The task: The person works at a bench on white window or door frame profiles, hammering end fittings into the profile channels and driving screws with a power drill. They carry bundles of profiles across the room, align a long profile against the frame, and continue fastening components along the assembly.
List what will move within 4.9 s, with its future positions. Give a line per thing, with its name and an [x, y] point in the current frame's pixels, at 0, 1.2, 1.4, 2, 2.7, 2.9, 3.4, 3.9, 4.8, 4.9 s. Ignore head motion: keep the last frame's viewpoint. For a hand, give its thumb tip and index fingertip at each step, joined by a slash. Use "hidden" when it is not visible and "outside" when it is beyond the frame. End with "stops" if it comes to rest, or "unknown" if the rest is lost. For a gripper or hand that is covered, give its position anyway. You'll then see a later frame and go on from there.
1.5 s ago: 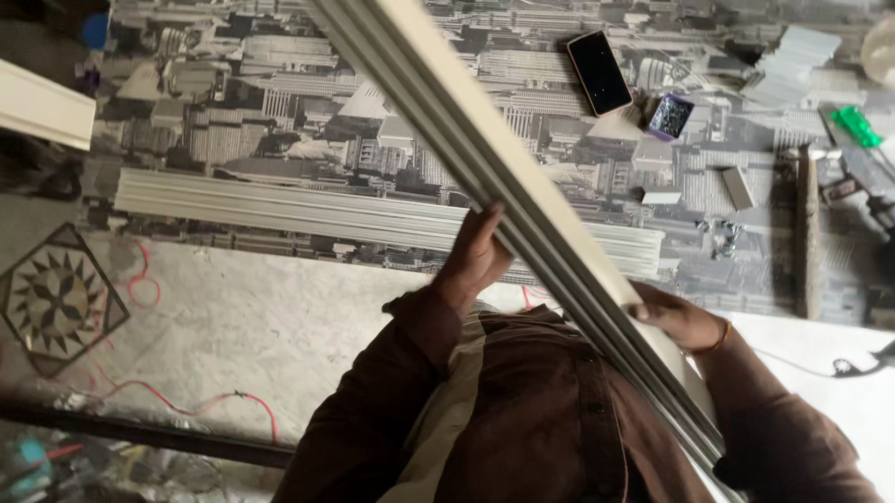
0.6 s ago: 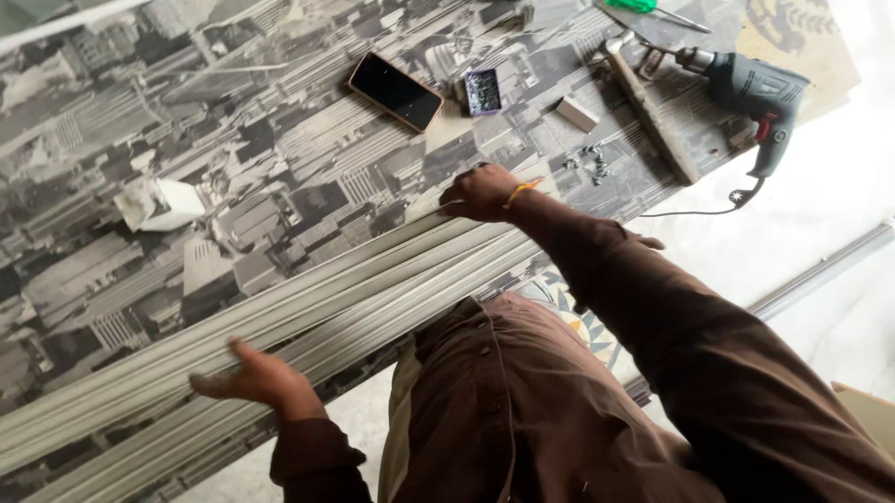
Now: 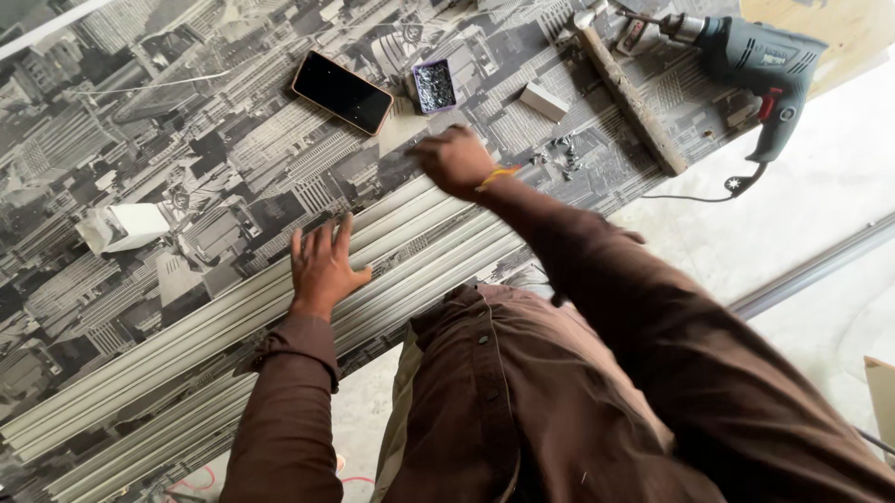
long white grooved frame profile: [252, 307] [266, 297] [266, 297] [268, 293] [272, 291] [274, 289] [272, 291] [263, 292] [260, 298] [261, 299]
small grey end fitting: [544, 102] [544, 102] [544, 102] [544, 102] [544, 102] [544, 102] [532, 100] [540, 103] [494, 155] [495, 156]
left hand: [368, 268]/[347, 211] [398, 320]/[393, 275] [401, 319]/[391, 276] [359, 283]/[343, 228] [353, 281]/[348, 237] [354, 282]/[347, 237] [397, 261]/[377, 217] [423, 243]/[405, 199] stops
right hand: [428, 166]/[417, 156] [524, 213]/[521, 203] [527, 213]/[524, 203] [496, 158]/[494, 144] [499, 164]/[496, 159] [497, 166]/[496, 162] [547, 117]/[528, 86] [536, 106]/[535, 80] [504, 155]/[510, 144] [504, 156]/[510, 147]

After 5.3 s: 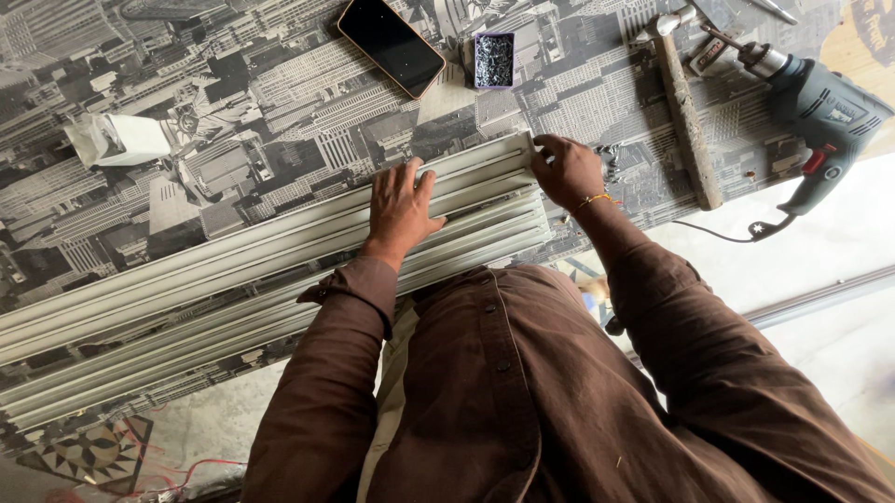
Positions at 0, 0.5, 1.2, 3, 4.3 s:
left hand: [442, 222]/[430, 172] [443, 222]/[432, 178] [444, 224]/[432, 178] [462, 266]/[452, 222] [473, 262]/[471, 231]
right hand: [533, 154]/[535, 145] [540, 157]/[538, 146] [543, 157]/[540, 147] outside [589, 220]/[594, 212]

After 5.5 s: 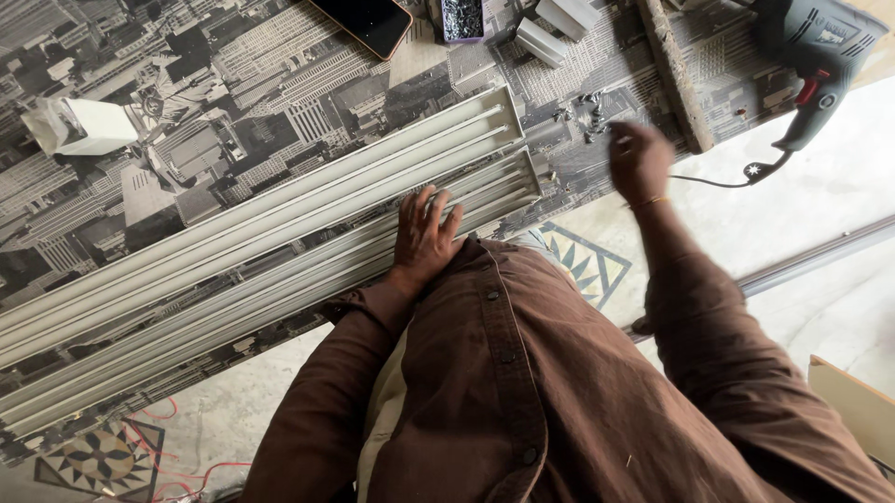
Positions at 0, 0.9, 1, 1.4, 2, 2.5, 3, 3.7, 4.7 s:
wooden-handled hammer: [673, 63] [642, 208] [620, 237] [609, 255] [596, 248] [574, 197] [598, 180] [693, 46] [693, 46]
left hand: [464, 239]/[459, 208] [514, 228]/[526, 162] [522, 231]/[535, 165] [516, 220]/[535, 165] [524, 220]/[535, 163] [500, 141]/[522, 90] [494, 144]/[511, 97] [524, 132]/[490, 75] [555, 110]/[563, 121]
right hand: [612, 125]/[606, 117] [625, 227]/[626, 204] [606, 252]/[616, 220] [590, 268]/[612, 233] [583, 259]/[598, 221] [555, 215]/[575, 175] [577, 208]/[600, 169] [602, 125]/[595, 83] [581, 109]/[574, 100]

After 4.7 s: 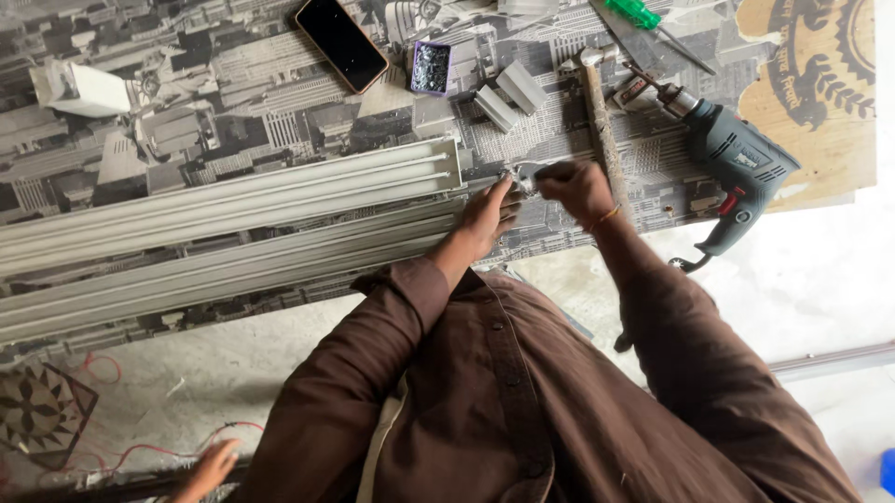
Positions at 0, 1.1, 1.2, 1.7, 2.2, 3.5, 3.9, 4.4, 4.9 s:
long white grooved frame profile: [203, 211] [203, 211] [203, 211] [203, 211] [203, 211] [203, 211] [203, 211] [203, 211] [171, 217]
dark corded power drill: [738, 151] [811, 202] [814, 267] [559, 352] [493, 376] [484, 367] [489, 351] [515, 347] [526, 342]
handful of small screws: [519, 182] [416, 236] [418, 234] [410, 228] [379, 226] [416, 223] [428, 208] hidden hidden
left hand: [509, 176]/[517, 187] [413, 221]/[419, 216] [417, 212]/[420, 217] [404, 211]/[421, 209] [373, 220]/[380, 211] [417, 204]/[418, 211] [427, 194]/[428, 200] [408, 184]/[412, 198] [447, 214]/[477, 162]
right hand: [530, 180]/[526, 171] [784, 258]/[743, 252] [806, 317]/[760, 283] [568, 417]/[574, 366] [494, 439]/[525, 369] [478, 428]/[515, 363] [480, 412]/[518, 350] [503, 407]/[540, 355] [521, 406]/[566, 356]

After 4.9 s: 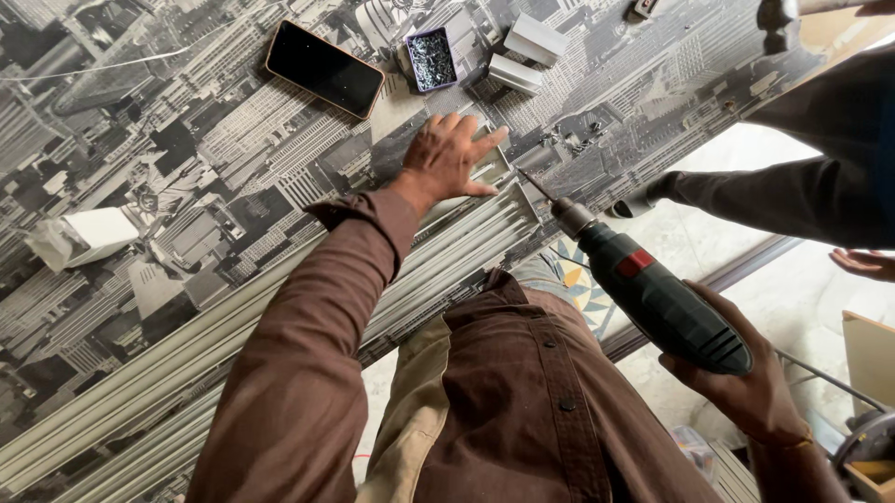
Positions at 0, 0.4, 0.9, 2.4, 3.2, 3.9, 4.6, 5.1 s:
long white grooved frame profile: [238, 319] [234, 313] [239, 307] [246, 290] [250, 283] [234, 306] [231, 320] [231, 320]
dark corded power drill: [657, 298] [633, 281] [626, 275] [592, 269] [605, 278] [631, 250] [703, 212] [670, 223]
handful of small screws: hidden hidden hidden hidden hidden hidden [398, 238] [430, 281]
left hand: [490, 196]/[502, 130] [493, 185]/[506, 139] [493, 190]/[507, 141] [505, 214]/[520, 159] [504, 206]/[520, 158] [498, 195]/[505, 123] [397, 244]/[387, 230] [429, 282]/[427, 270]
right hand: [668, 359]/[688, 291] [645, 349]/[669, 268] [635, 338]/[665, 253] [648, 314]/[619, 228] [658, 336]/[623, 243] [682, 318]/[652, 207] [756, 275]/[742, 192] [732, 278]/[686, 192]

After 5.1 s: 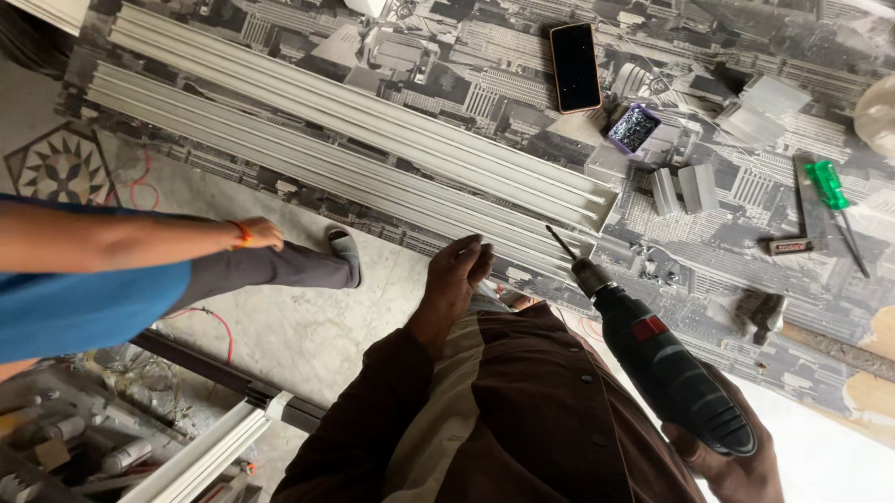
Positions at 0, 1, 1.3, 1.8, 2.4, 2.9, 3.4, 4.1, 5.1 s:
long white grooved frame profile: [364, 119] [364, 119] [364, 119] [364, 119] [376, 132] [379, 134] [386, 133] [392, 141] [405, 165]
dark corded power drill: [668, 370] [682, 421] [678, 415] [641, 393] [679, 409] [670, 389] [675, 359] [668, 339] [660, 299]
handful of small screws: [473, 251] [564, 248] [564, 246] [552, 235] hidden hidden hidden hidden hidden
left hand: [473, 250]/[479, 244] [565, 231]/[571, 242] [563, 232]/[571, 241] [559, 221]/[561, 234] [548, 226]/[552, 180] [546, 238]/[547, 199] [568, 257]/[570, 212] [566, 261]/[572, 218] [572, 275]/[572, 233]
right hand: [674, 437]/[695, 368] outside/[710, 422] [682, 495]/[706, 415] [631, 452]/[669, 396] [654, 454]/[705, 423] [641, 435]/[702, 403] [657, 411]/[724, 367] [653, 389]/[716, 345] [688, 336]/[691, 286]

